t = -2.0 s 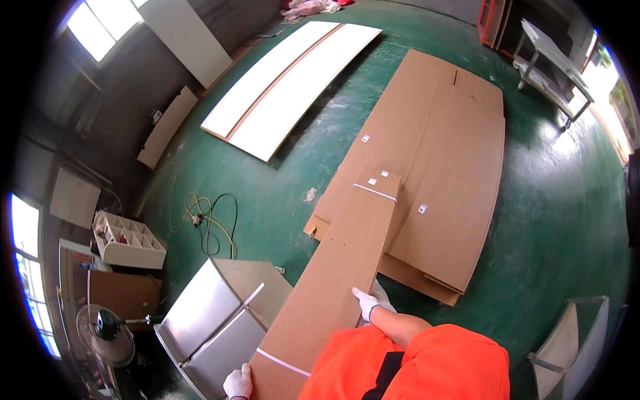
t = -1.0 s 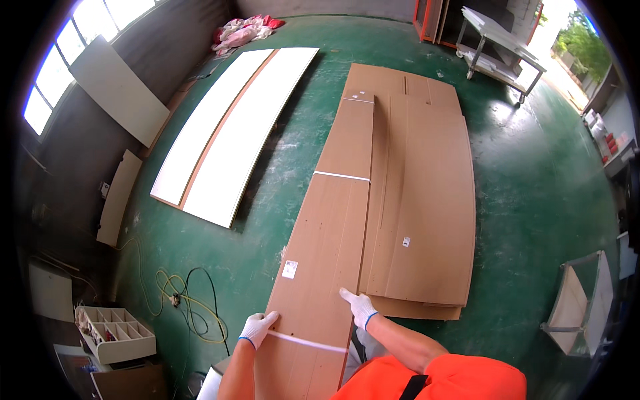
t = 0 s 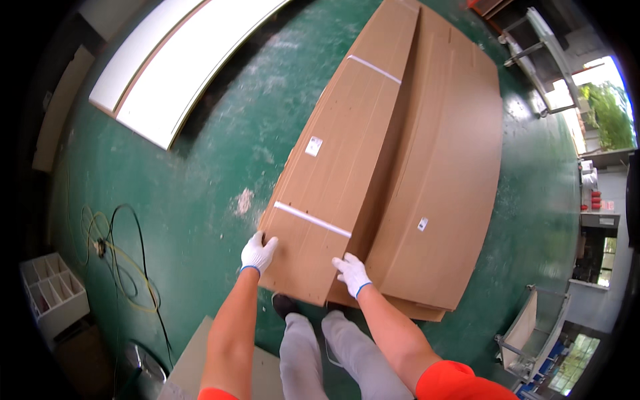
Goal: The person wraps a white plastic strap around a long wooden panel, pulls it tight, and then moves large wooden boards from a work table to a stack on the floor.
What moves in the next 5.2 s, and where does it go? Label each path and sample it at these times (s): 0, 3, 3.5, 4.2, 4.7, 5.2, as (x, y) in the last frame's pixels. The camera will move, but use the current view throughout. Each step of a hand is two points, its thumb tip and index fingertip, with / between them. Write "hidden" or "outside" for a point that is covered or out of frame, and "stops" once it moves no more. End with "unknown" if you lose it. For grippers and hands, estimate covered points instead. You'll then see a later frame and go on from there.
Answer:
strapped bundle of long narrow wooden panels: (345, 130) (165, 351) stops
steel-topped strapping machine: (200, 365) (200, 365) (200, 365) (200, 365) outside outside

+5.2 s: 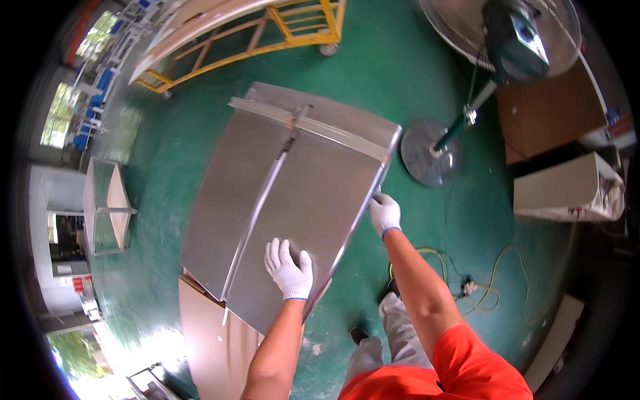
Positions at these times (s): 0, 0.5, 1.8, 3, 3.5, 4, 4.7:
steel-topped strapping machine: (285, 205) (276, 210) (228, 183) (224, 152) stops
left hand: (303, 255)/(286, 243) (312, 306)/(292, 284) (221, 268)/(206, 254) (163, 242)/(163, 243) (152, 189)/(152, 189) (161, 73)/(163, 73) (195, 34)/(197, 37)
right hand: (375, 197)/(376, 195) (354, 159)/(371, 145) (334, 168)/(354, 163) (173, 218)/(187, 211) (158, 154)/(169, 150) (181, 140)/(185, 145) (170, 104)/(173, 108)

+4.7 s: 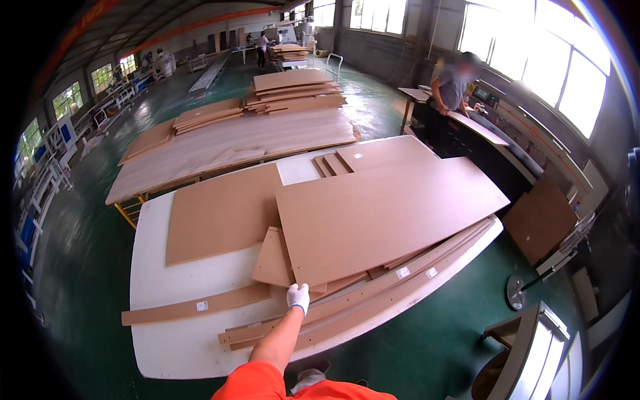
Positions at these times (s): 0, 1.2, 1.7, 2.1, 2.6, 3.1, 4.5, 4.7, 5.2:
large plain brown wooden board: (390, 215) (391, 219) (396, 250) (372, 279) (369, 277) (401, 251) (466, 351) (472, 380) outside
left hand: (303, 285)/(298, 288) (314, 283)/(308, 286) (347, 362)/(336, 367) outside (261, 320)/(249, 313) (291, 244)/(275, 252) (404, 276)/(371, 274) (448, 305)/(419, 301) (492, 375)/(477, 369)
right hand: outside (406, 344)/(408, 344) (420, 298)/(416, 305) (382, 347)/(378, 350) (418, 322)/(401, 326) (441, 297)/(433, 302) outside outside outside

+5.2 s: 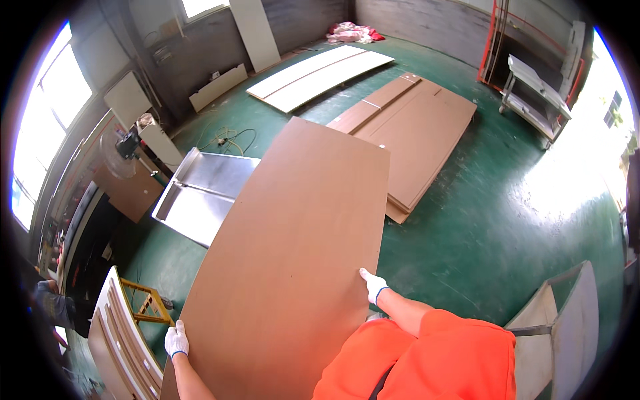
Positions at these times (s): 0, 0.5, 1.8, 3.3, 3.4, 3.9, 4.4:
large plain brown wooden board: (290, 265) (327, 230) (341, 120) (372, 126) (369, 127) (372, 128) (368, 125)
left hand: (179, 321)/(180, 336) (232, 226)/(222, 239) (283, 108)/(274, 115) (312, 144)/(308, 145) (309, 142)/(306, 144) (309, 143)/(305, 145) (313, 140)/(309, 142)
right hand: (360, 269)/(363, 278) (391, 246)/(390, 257) (356, 149)/(358, 155) (372, 156)/(380, 159) (364, 165)/(376, 166) (358, 180)/(370, 175) (357, 181)/(355, 182)

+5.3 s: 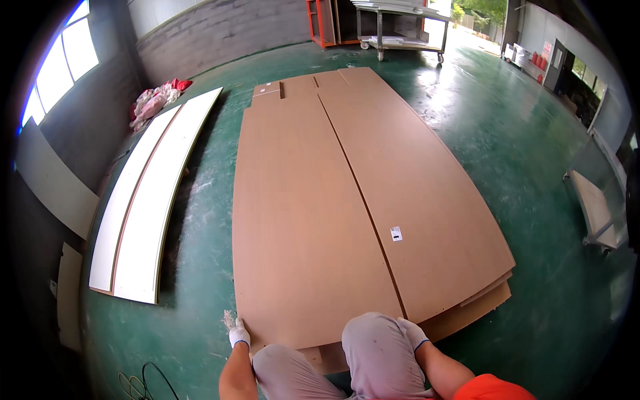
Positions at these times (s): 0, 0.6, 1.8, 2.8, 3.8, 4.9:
large plain brown wooden board: (295, 200) (289, 219) (292, 199) (296, 186) hidden (288, 192)
left hand: (238, 317)/(232, 318) (224, 327)/(222, 329) (252, 340)/(223, 341) (270, 354)/(230, 342) unknown
right hand: (401, 318)/(388, 325) (387, 313)/(384, 322) (428, 302)/(427, 309) (427, 319)/(432, 312) (436, 322)/(437, 318) (428, 307)/(436, 311)

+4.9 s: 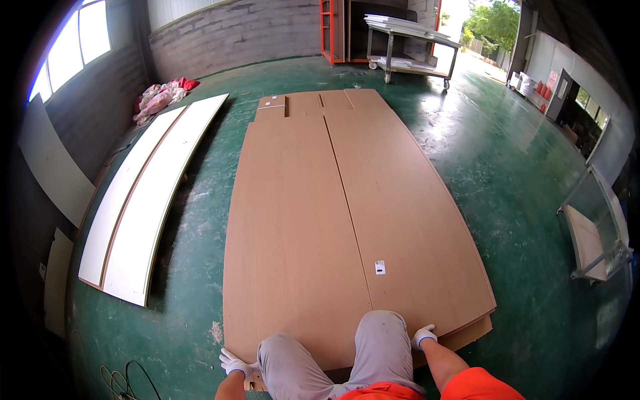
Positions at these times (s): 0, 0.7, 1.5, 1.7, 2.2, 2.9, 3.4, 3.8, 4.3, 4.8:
left hand: (260, 366)/(219, 351) (261, 366)/(219, 350) (260, 367)/(218, 351) (260, 366)/(219, 350) (260, 366)/(218, 351) (260, 366)/(219, 350) (260, 366)/(218, 350) (261, 366)/(218, 350) (243, 311)/(223, 310) (244, 296)/(226, 295)
right hand: (414, 335)/(421, 339) (413, 332)/(421, 338) (412, 330)/(420, 339) (410, 335)/(421, 337) (410, 334)/(422, 337) (409, 339)/(421, 338) (410, 344)/(418, 340) (420, 346)/(419, 341) (413, 332)/(424, 334) (421, 350)/(425, 342)

